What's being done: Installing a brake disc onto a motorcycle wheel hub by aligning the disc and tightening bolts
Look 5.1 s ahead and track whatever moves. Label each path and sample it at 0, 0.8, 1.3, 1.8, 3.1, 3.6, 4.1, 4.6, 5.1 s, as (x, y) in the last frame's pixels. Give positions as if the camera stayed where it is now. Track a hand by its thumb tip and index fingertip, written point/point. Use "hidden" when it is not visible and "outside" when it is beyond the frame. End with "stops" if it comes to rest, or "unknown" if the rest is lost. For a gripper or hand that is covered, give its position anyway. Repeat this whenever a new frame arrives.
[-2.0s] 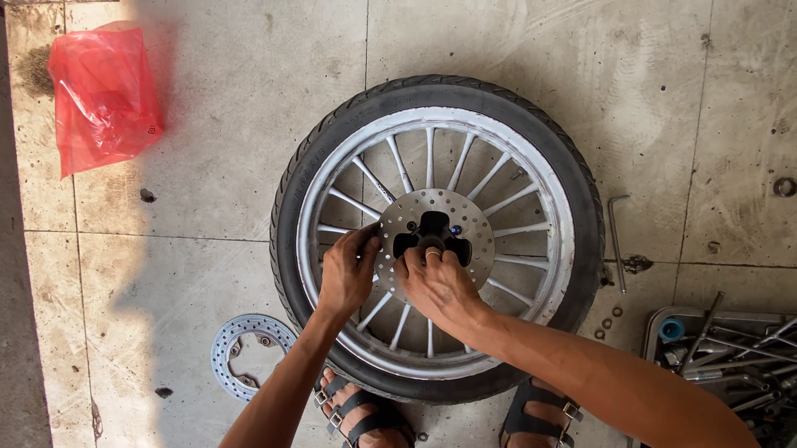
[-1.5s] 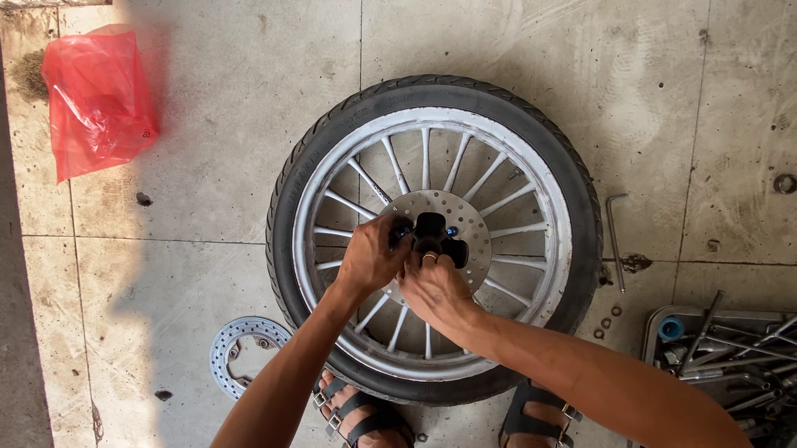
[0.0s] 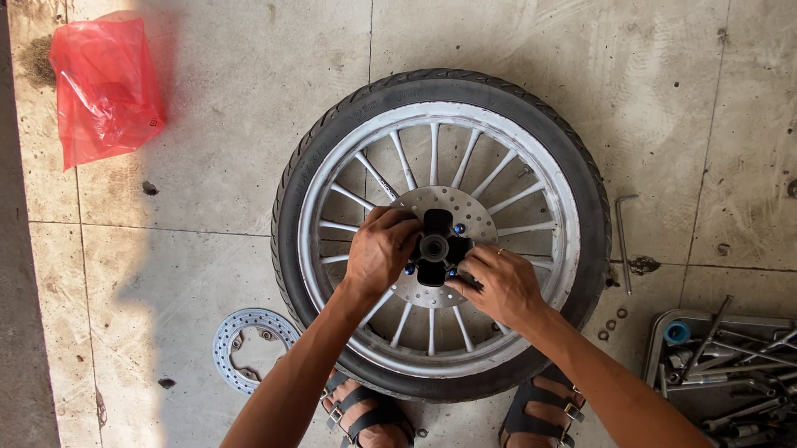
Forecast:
left hand: (417, 231)/(420, 225) (415, 230)/(415, 214) (424, 237)/(421, 210) (414, 232)/(420, 213) (419, 229)/(419, 213) (418, 233)/(422, 214) (398, 276)/(374, 245) (405, 283)/(393, 259) (406, 284)/(393, 259)

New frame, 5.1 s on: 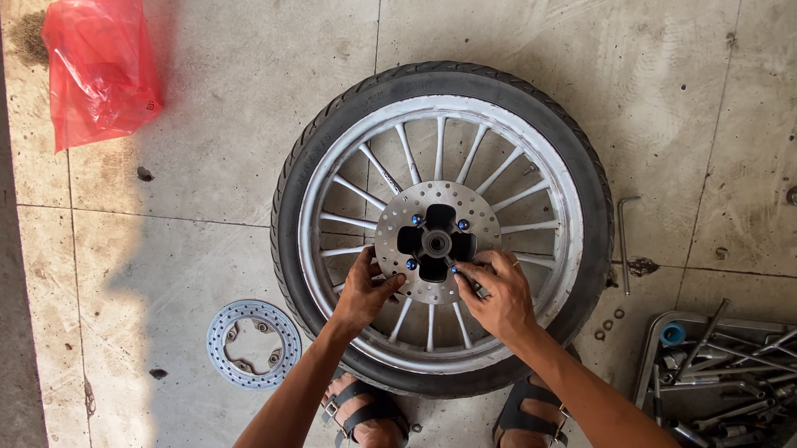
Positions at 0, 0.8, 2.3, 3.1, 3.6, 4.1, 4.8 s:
left hand: (403, 276)/(391, 251) (405, 276)/(393, 249) (406, 277)/(395, 247) (406, 273)/(395, 245) (426, 274)/(412, 258) (419, 262)/(413, 257) (423, 264)/(421, 267)
right hand: (460, 274)/(457, 270) (457, 270)/(462, 269) (461, 272)/(464, 272) (457, 268)/(463, 270) (507, 266)/(522, 251) (476, 272)/(473, 272) (476, 273)/(474, 276)

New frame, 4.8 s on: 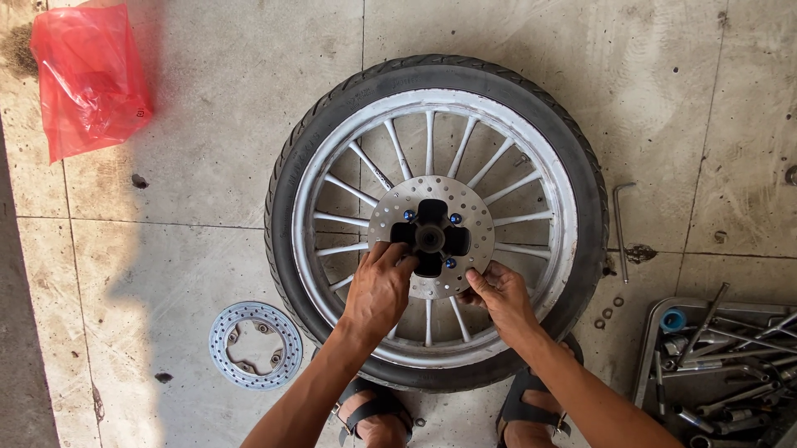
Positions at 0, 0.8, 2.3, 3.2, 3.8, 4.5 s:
left hand: (415, 266)/(413, 268) (406, 266)/(412, 253) (409, 268)/(399, 261) (405, 264)/(402, 260) (403, 267)/(408, 261) (407, 264)/(400, 258)

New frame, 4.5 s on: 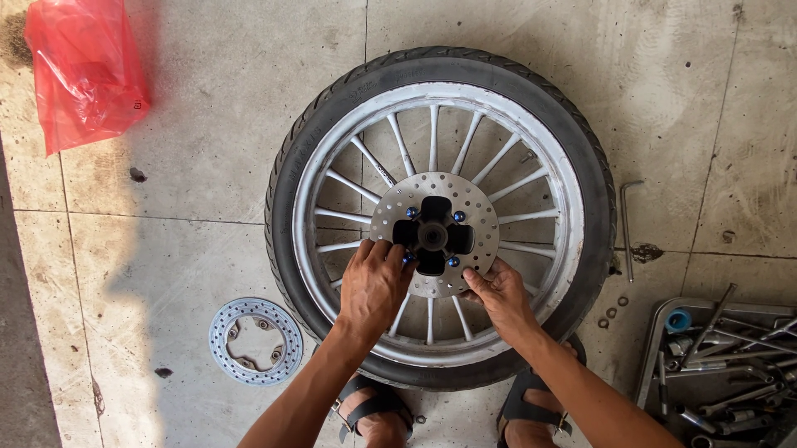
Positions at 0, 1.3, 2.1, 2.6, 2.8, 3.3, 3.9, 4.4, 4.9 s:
large silver drilled brake disc: (435, 234) (433, 234) (434, 233) (436, 233) (435, 237) (438, 237) (436, 235) (443, 244) (450, 253)
left hand: (409, 261)/(403, 255) (411, 261)/(411, 252) (409, 262)/(412, 241) (407, 260)/(392, 259) (404, 262)/(389, 262) (389, 268)/(366, 249) (398, 261)/(401, 225) (668, 409)/(681, 376) (674, 372)/(678, 356)
right hand: (471, 274)/(472, 268) (469, 273)/(468, 267) (471, 274)/(470, 269) (470, 272)/(471, 268) (465, 273)/(466, 269) (497, 295)/(503, 278) (729, 446)/(754, 443) (766, 418)/(788, 436) outside

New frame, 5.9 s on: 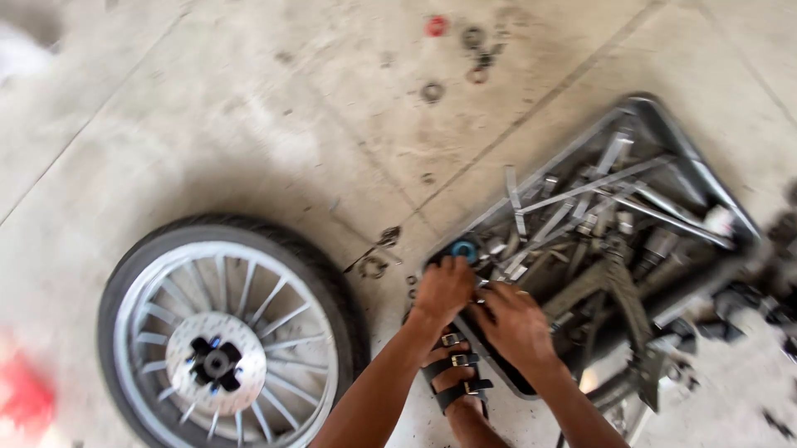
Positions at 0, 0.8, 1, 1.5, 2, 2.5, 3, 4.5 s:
large silver drilled brake disc: (215, 363) (215, 363) (215, 363) (215, 363) (215, 363) (220, 336) (227, 329) (218, 331)
small hex key: hidden (182, 391) (185, 382) (168, 398) (156, 378) (174, 398) (170, 387) (111, 424)
left hand: (461, 276)/(460, 276) (172, 407)/(183, 393) (187, 387)/(195, 373) (194, 374)/(204, 367) (172, 385)/(179, 369) (185, 386)/(182, 375) (201, 377)/(209, 365) (194, 378)/(202, 371)
right hand: (475, 309)/(486, 293) (176, 384)/(170, 384) (165, 387)/(159, 386) (132, 430)/(129, 416) (135, 395)/(140, 376) (174, 403)/(166, 391) (157, 372)/(162, 365) (107, 424)/(115, 419)

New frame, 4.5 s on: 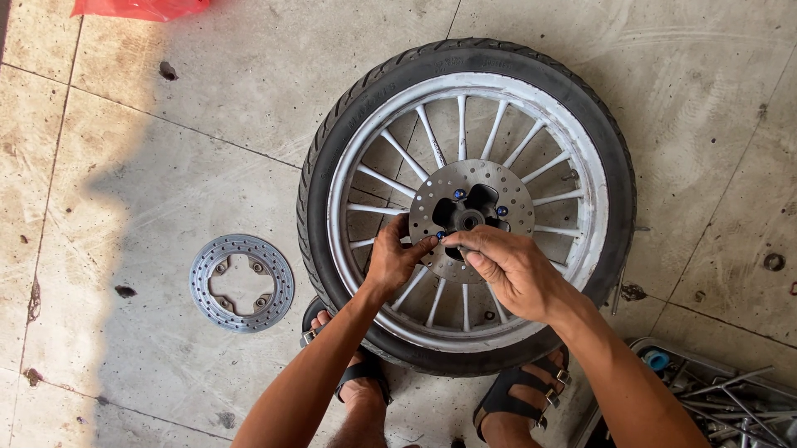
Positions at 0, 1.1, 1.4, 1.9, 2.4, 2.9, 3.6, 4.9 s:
small hex key: (458, 246) (446, 252) (471, 257) (463, 249) (453, 262) (465, 247) (462, 261) (452, 236)
right hand: (475, 251)/(448, 239) (462, 256)/(444, 252) (474, 260)/(458, 249) (485, 231)/(458, 216) (445, 268)/(444, 260) (452, 250)/(446, 229) (474, 271)/(451, 262) (467, 232)/(467, 229)

